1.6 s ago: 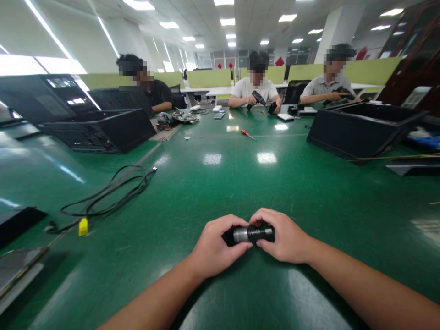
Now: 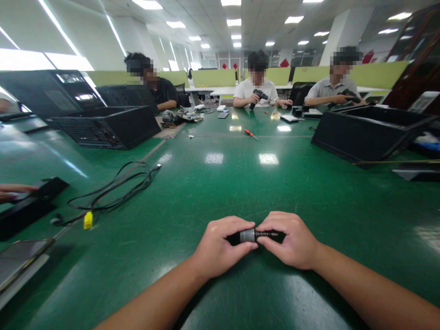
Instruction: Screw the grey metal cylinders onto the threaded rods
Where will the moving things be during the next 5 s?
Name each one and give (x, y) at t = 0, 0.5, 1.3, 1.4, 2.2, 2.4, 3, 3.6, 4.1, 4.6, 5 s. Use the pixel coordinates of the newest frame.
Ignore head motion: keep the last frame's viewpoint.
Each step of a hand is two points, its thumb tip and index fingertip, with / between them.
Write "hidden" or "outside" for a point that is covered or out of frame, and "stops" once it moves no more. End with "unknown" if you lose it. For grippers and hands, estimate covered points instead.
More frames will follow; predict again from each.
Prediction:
grey metal cylinder with threaded rod: (249, 236) (248, 235) (247, 233) (248, 233) (247, 231) (247, 231) (246, 231) (246, 231) (245, 228) stops
left hand: (257, 247)/(257, 228) (257, 246)/(257, 228) (255, 244)/(256, 227) (255, 243)/(256, 226) (255, 242)/(255, 225) (255, 242)/(255, 226) (254, 242)/(255, 225) (254, 241)/(254, 225) (252, 238)/(252, 222) (252, 236)/(251, 221) (250, 235)/(250, 220)

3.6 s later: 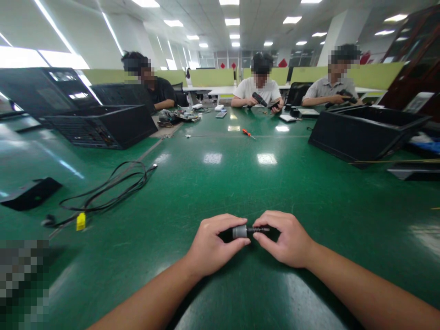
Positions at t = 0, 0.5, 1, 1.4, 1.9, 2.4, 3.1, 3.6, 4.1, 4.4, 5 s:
grey metal cylinder with threaded rod: (242, 231) (241, 229) (241, 227) (240, 226) (239, 226) (238, 224) stops
small dark coil spring: (258, 229) (260, 227) (261, 226) (260, 226) (261, 225) (261, 223) (262, 223) (263, 222) (265, 221) stops
left hand: (249, 241)/(250, 225) (248, 238)/(248, 222) (247, 237)/(247, 222) (246, 235)/(246, 221) (244, 234)/(244, 220) (243, 232)/(243, 218) stops
right hand: (258, 236)/(255, 232) (257, 233)/(256, 231) (257, 233)/(256, 231) (257, 232)/(256, 231) (258, 231)/(257, 231) (258, 229)/(257, 228) (259, 228)/(258, 228) (260, 228)/(259, 228) stops

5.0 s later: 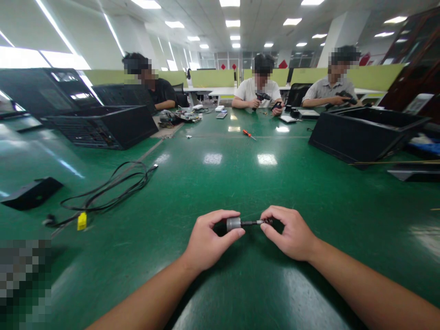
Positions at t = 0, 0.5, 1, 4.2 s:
small dark coil spring: (267, 221) (268, 221) (282, 213) hidden
right hand: (263, 226)/(262, 226) (264, 225)/(264, 226) (277, 216)/(277, 220) (264, 226)/(254, 219)

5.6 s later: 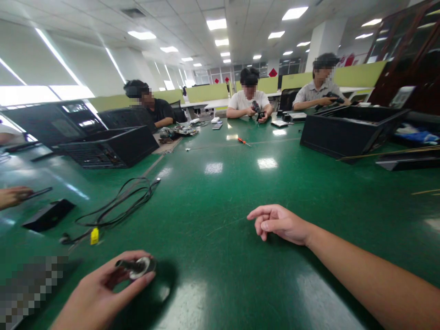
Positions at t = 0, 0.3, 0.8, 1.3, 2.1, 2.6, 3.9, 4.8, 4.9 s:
grey metal cylinder with threaded rod: (140, 268) (238, 222) (242, 222) (241, 223) (244, 223) stops
small dark coil spring: (131, 266) (240, 214) (249, 216) (252, 221) (256, 222) stops
left hand: (156, 272)/(151, 262) (246, 232)/(248, 222) (246, 231)/(247, 221) (246, 231)/(248, 218) (249, 232)/(249, 217) stops
right hand: (259, 228)/(248, 220) (255, 231)/(248, 206) (251, 238)/(250, 213) (252, 234)/(249, 220) (254, 229)/(251, 226) (255, 230)/(254, 228) stops

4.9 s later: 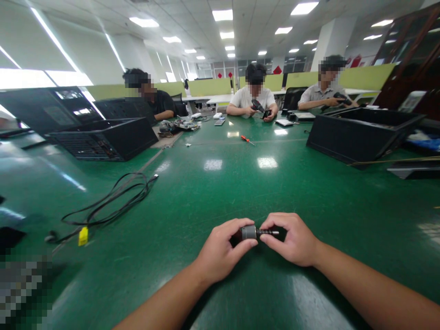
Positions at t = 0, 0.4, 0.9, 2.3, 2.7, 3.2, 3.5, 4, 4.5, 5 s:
grey metal cylinder with threaded rod: (250, 232) (250, 231) (248, 231) (246, 228) (246, 227) (245, 227) stops
small dark coil spring: (265, 232) (265, 230) (266, 230) (268, 227) (269, 225) stops
left hand: (254, 242)/(255, 226) (253, 241)/(254, 225) (252, 239)/(253, 224) (249, 238)/(250, 223) (249, 236)/(250, 222) (248, 235)/(248, 222) stops
right hand: (263, 237)/(262, 237) (263, 236)/(263, 235) (263, 235)/(264, 235) (265, 231)/(264, 233) (266, 230)/(265, 231) stops

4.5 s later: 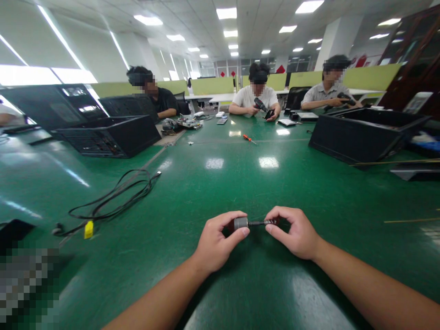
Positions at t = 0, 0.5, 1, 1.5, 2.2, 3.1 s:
grey metal cylinder with threaded rod: (243, 223) (243, 223) (243, 222) (243, 222) (242, 222) (192, 195)
small dark coil spring: (271, 222) (272, 222) (273, 221) (273, 221) (274, 220) (278, 207)
left hand: (247, 230)/(248, 218) (247, 229)/(248, 218) (247, 230)/(247, 218) (246, 229)/(246, 218) (246, 228)/(245, 217) (198, 199)/(193, 196)
right hand: (267, 226)/(267, 227) (268, 226)/(267, 226) (268, 226)/(268, 227) (269, 225)/(268, 226) (269, 223)/(269, 225) (279, 196)/(279, 215)

